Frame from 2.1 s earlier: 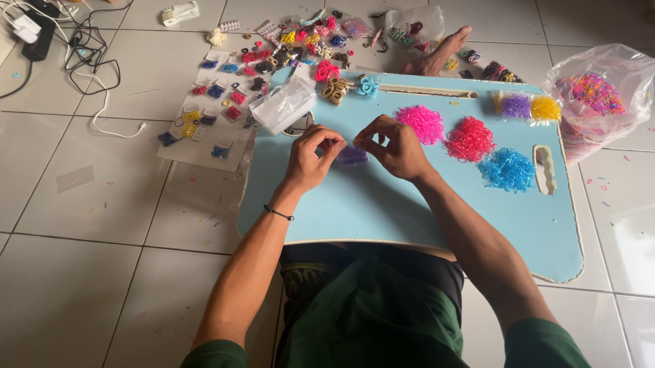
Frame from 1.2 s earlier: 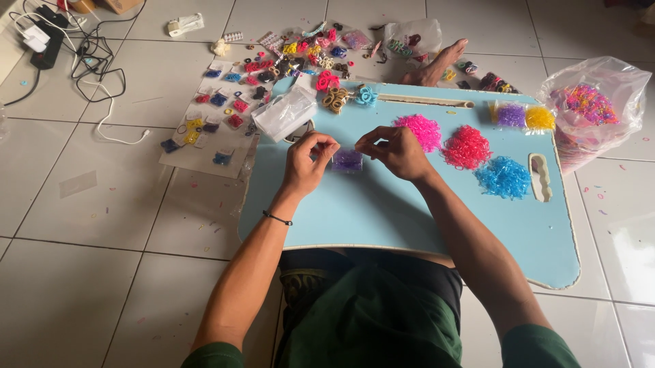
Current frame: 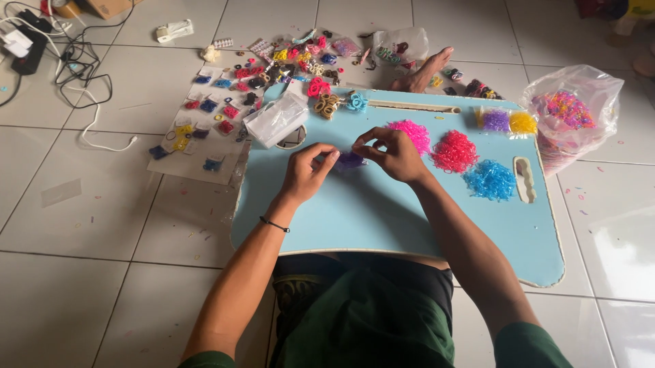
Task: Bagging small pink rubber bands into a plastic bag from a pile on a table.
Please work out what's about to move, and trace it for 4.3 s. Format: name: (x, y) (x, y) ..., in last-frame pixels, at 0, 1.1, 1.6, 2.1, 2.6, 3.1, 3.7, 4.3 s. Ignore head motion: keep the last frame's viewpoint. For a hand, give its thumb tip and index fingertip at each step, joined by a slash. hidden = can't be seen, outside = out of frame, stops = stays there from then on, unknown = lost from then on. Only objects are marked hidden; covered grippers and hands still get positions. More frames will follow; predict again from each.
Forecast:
small bag of purple rubber bands: (350, 159) (451, 119) stops
right hand: (359, 153)/(356, 147) (448, 119)/(444, 111) (438, 121)/(442, 116) (441, 120)/(440, 118) (506, 150)/(501, 139) (492, 139)/(488, 131) (573, 104)/(603, 125) (554, 124)/(544, 137)

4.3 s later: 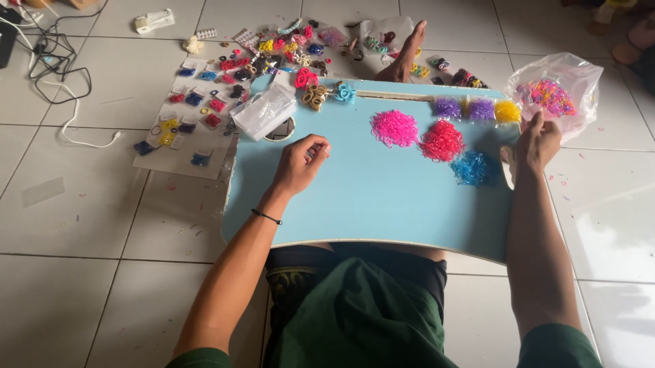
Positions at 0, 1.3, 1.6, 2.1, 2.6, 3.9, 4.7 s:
small clear plastic bag: hidden hidden hidden (169, 154) (392, 191) (387, 209) (384, 208)
left hand: (327, 152)/(327, 149) (209, 192)/(192, 183) (210, 180)/(200, 187) (173, 166)/(176, 161) (368, 188)/(379, 183) (372, 196)/(373, 205) (370, 195)/(372, 200)
right hand: (542, 111)/(532, 124) (537, 117)/(515, 128) (536, 118)/(518, 131) (564, 113)/(549, 123) (396, 218)/(397, 159) (407, 192)/(400, 209) (402, 194)/(397, 206)

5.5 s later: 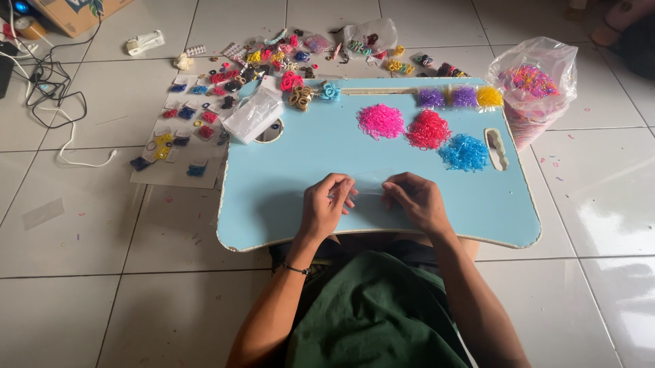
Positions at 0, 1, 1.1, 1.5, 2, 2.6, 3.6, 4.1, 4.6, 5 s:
small clear plastic bag: (368, 197) (372, 196) (372, 196) (368, 196) (362, 200) (371, 186) (368, 116) (350, 103) (354, 95) (357, 89)
left hand: (350, 181)/(353, 187) (362, 191)/(361, 186) (362, 192)/(361, 187) (358, 193)/(360, 188) (361, 198)/(363, 182) (366, 195)/(377, 180) (374, 132)/(375, 114) (350, 113)/(358, 97) (349, 113)/(366, 91) (357, 110)/(358, 91)
right hand: (385, 185)/(383, 192) (380, 194)/(386, 188) (380, 194)/(385, 189) (380, 196)/(380, 194) (373, 208)/(368, 197) (374, 203)/(364, 189) (367, 124)/(372, 125) (350, 103)/(347, 106) (355, 104)/(351, 105) (376, 78)/(371, 78)

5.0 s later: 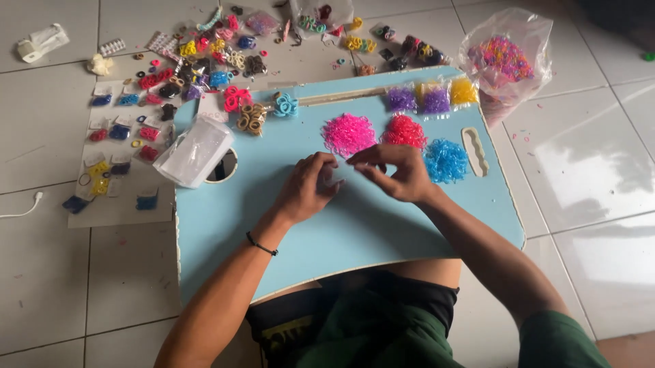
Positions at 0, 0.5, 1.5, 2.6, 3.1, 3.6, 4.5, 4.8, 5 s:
small clear plastic bag: (336, 172) (323, 168) (325, 152) (329, 143) (323, 147) stops
bunch of pink rubber bands: hidden (358, 149) (330, 151) (331, 154) (327, 155) (329, 156) (329, 158) (325, 154) (326, 153)
left hand: (337, 184)/(337, 165) (333, 173)/(327, 158) (339, 161)/(335, 144) (328, 151)/(333, 130) (330, 153)/(334, 133) (334, 161)/(341, 145) (328, 152)/(332, 136) (329, 151)/(334, 137) (334, 157)/(339, 143)
right hand: (359, 172)/(353, 167) (353, 147)/(357, 143) (337, 141)/(336, 141) (361, 140)/(362, 135) (370, 133)/(366, 129) (345, 132)/(341, 125) (363, 150)/(365, 142) (372, 131)/(369, 128) (368, 121)/(363, 112)

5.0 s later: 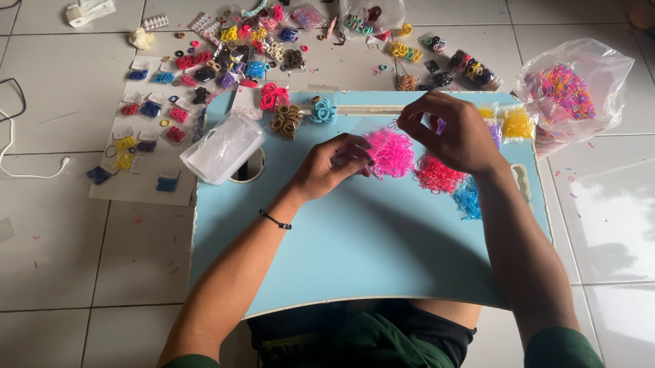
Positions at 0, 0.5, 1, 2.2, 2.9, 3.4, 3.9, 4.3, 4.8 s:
left hand: (363, 162)/(370, 148) (368, 171)/(370, 169) (369, 172)/(373, 167) (366, 163)/(366, 146) (364, 171)/(370, 154) (367, 171)/(372, 156) (366, 166)/(367, 150) stops
right hand: (407, 128)/(401, 118) (400, 133)/(397, 125) (393, 149)/(387, 144) (398, 150)/(396, 144) (394, 124)/(394, 115) (389, 136)/(385, 131) (401, 149)/(398, 143) (409, 146)/(404, 142) (409, 143)/(403, 139)

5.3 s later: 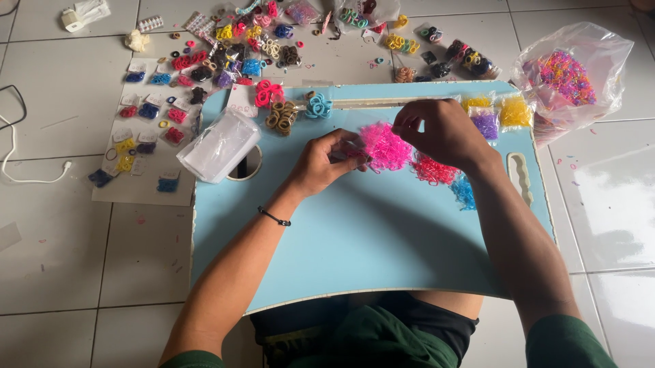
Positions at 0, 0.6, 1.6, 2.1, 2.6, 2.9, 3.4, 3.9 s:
small clear plastic bag: (351, 148) (356, 149) (353, 156) (350, 157) (349, 156) (351, 157) (354, 156) (352, 162)
left hand: (365, 160)/(363, 145) (364, 166)/(363, 159) (367, 173)/(368, 154) (364, 175)/(364, 153) (366, 179)/(368, 150) (371, 180)/(370, 160) (372, 180)/(374, 161) (368, 181)/(364, 170)
right hand: (402, 131)/(397, 124) (392, 130)/(384, 126) (363, 159)/(359, 157) (356, 176)/(355, 167) (361, 170)/(354, 164) (360, 170)/(358, 160) (368, 156)/(376, 157) (363, 176)/(366, 165)

